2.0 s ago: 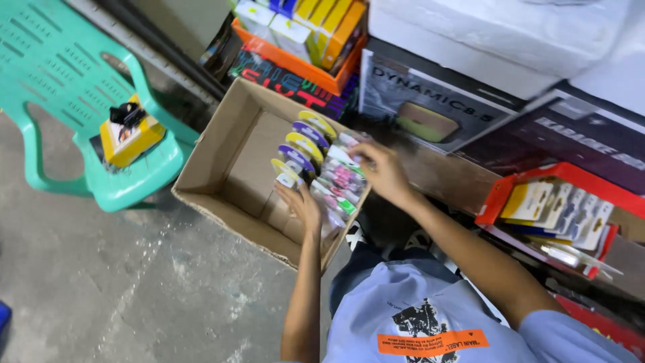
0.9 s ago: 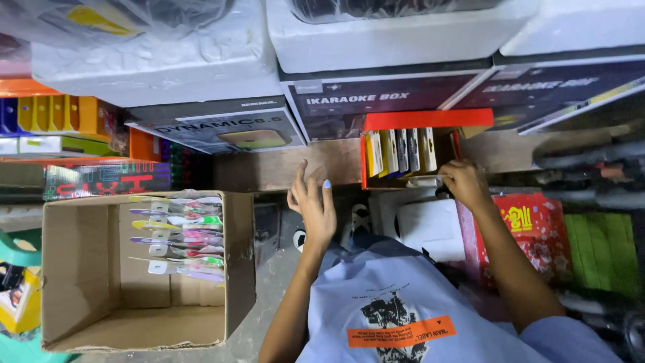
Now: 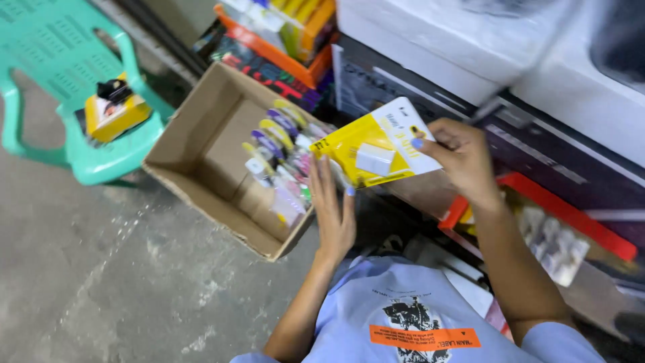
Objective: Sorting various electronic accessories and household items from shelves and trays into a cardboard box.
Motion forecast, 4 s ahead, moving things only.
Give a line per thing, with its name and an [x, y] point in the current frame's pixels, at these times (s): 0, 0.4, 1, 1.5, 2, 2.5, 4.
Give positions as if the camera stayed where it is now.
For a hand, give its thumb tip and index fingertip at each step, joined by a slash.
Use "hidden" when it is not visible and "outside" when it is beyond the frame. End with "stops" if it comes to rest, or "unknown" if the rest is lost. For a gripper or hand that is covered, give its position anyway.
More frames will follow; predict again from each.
yellow and white charger pack: [375, 147] [242, 179] [250, 188] [254, 179] [247, 169] stops
yellow and white charger pack: [503, 224] [503, 224] [503, 224] [503, 224] [503, 224] [503, 224] [327, 189]
left hand: [351, 188]/[326, 157] [236, 197]/[221, 190] [247, 186]/[248, 193] [244, 179]/[251, 183] [293, 156]/[273, 142] [451, 187]/[459, 179] [297, 205]/[297, 182]
right hand: [418, 145]/[418, 141] [252, 169]/[252, 164] [247, 192]/[242, 180] [266, 184]/[257, 168] [466, 190]/[467, 181] [535, 241]/[549, 233] [367, 169]/[360, 154]

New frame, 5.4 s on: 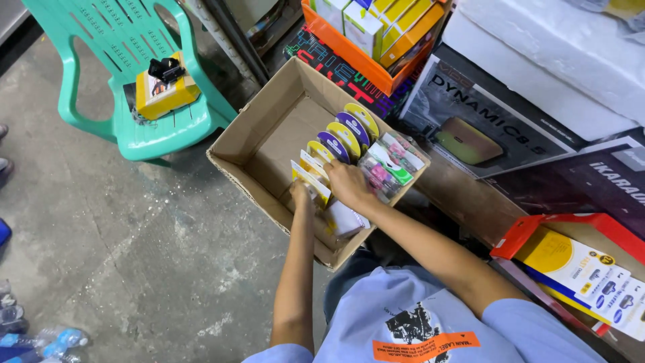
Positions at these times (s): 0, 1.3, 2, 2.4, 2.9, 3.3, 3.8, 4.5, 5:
yellow and white charger pack: [564, 261] [577, 267] [595, 269] [486, 243] [320, 186] [306, 189] stops
blue and white charger pack: [608, 288] [608, 288] [608, 288] [608, 288] [608, 288] [608, 288] [608, 288] [562, 270] [537, 271]
left hand: [296, 174]/[303, 174] [523, 211]/[521, 187] [570, 301]/[598, 260] [459, 256]/[469, 241] [293, 201]/[276, 186] [291, 194]/[298, 189] [299, 190]/[297, 191] [481, 191]/[468, 168] [540, 228]/[543, 209]
right hand: [334, 174]/[330, 171] [594, 282]/[631, 282] [621, 285]/[627, 264] [552, 259]/[545, 226] [346, 186]/[352, 186] [317, 194]/[318, 189] [335, 194]/[325, 184] [616, 280]/[630, 275] [595, 290]/[620, 289]

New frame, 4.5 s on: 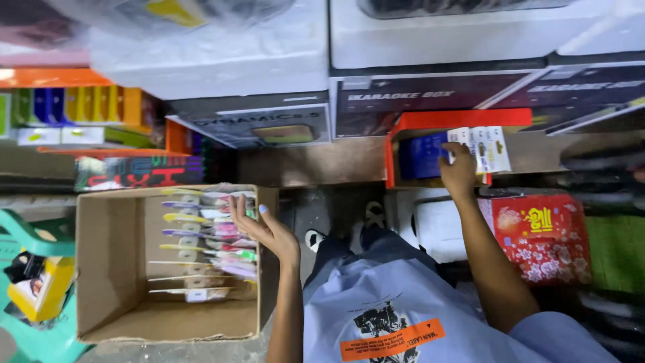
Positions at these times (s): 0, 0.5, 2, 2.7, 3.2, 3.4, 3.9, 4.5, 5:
yellow and white charger pack: [193, 292] [193, 292] [193, 292] [193, 292] [193, 292] [193, 292] [194, 275] [200, 282] [200, 282]
blue and white charger pack: [433, 155] [429, 164] [238, 270] [252, 264] [244, 261] [237, 269] [229, 284] [241, 277] [253, 270]
blue and white charger pack: [482, 149] [482, 149] [482, 149] [482, 149] [482, 149] [482, 149] [482, 149] [482, 149] [447, 147]
left hand: [260, 208]/[239, 197] [338, 184]/[325, 171] [194, 312]/[171, 305] [234, 277]/[244, 259] [233, 266]/[246, 250] [224, 274]/[230, 273] [177, 282]/[187, 276] [178, 252]/[149, 257] [328, 161]/[304, 148]
right hand: [440, 155]/[443, 145] [451, 160]/[464, 146] [217, 292]/[217, 282] [239, 278]/[242, 274] [237, 271]/[240, 269] [232, 277]/[231, 268] [217, 278]/[208, 267] [335, 179]/[334, 172] [495, 149]/[503, 140]

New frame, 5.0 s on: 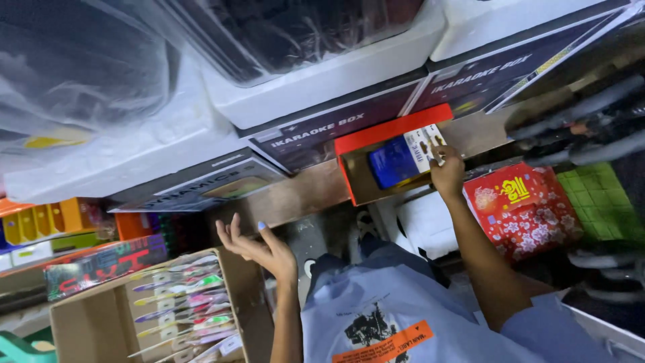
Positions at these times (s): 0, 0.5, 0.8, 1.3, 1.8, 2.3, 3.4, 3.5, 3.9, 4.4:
blue and white charger pack: [401, 159] [387, 164] [394, 175] [334, 231] [218, 347] [235, 350] stops
yellow and white charger pack: [433, 157] [433, 157] [433, 157] [433, 157] [433, 157] [433, 157] [433, 157] [433, 157] [427, 158] [415, 168]
left hand: [259, 224]/[235, 218] [314, 197]/[303, 184] [373, 204]/[364, 179] [308, 262]/[301, 244] outside [230, 361]/outside [254, 279]/[231, 272] [268, 263]/[248, 253] [297, 232]/[284, 221] [322, 221]/[317, 208]
right hand: [432, 158]/[435, 148] [400, 159]/[403, 148] [415, 163]/[409, 153] [358, 219]/[345, 197] [210, 345]/[198, 337] outside/[208, 361] [388, 170]/[387, 162] [420, 161]/[422, 149] [444, 152]/[457, 138] [434, 152]/[436, 142]

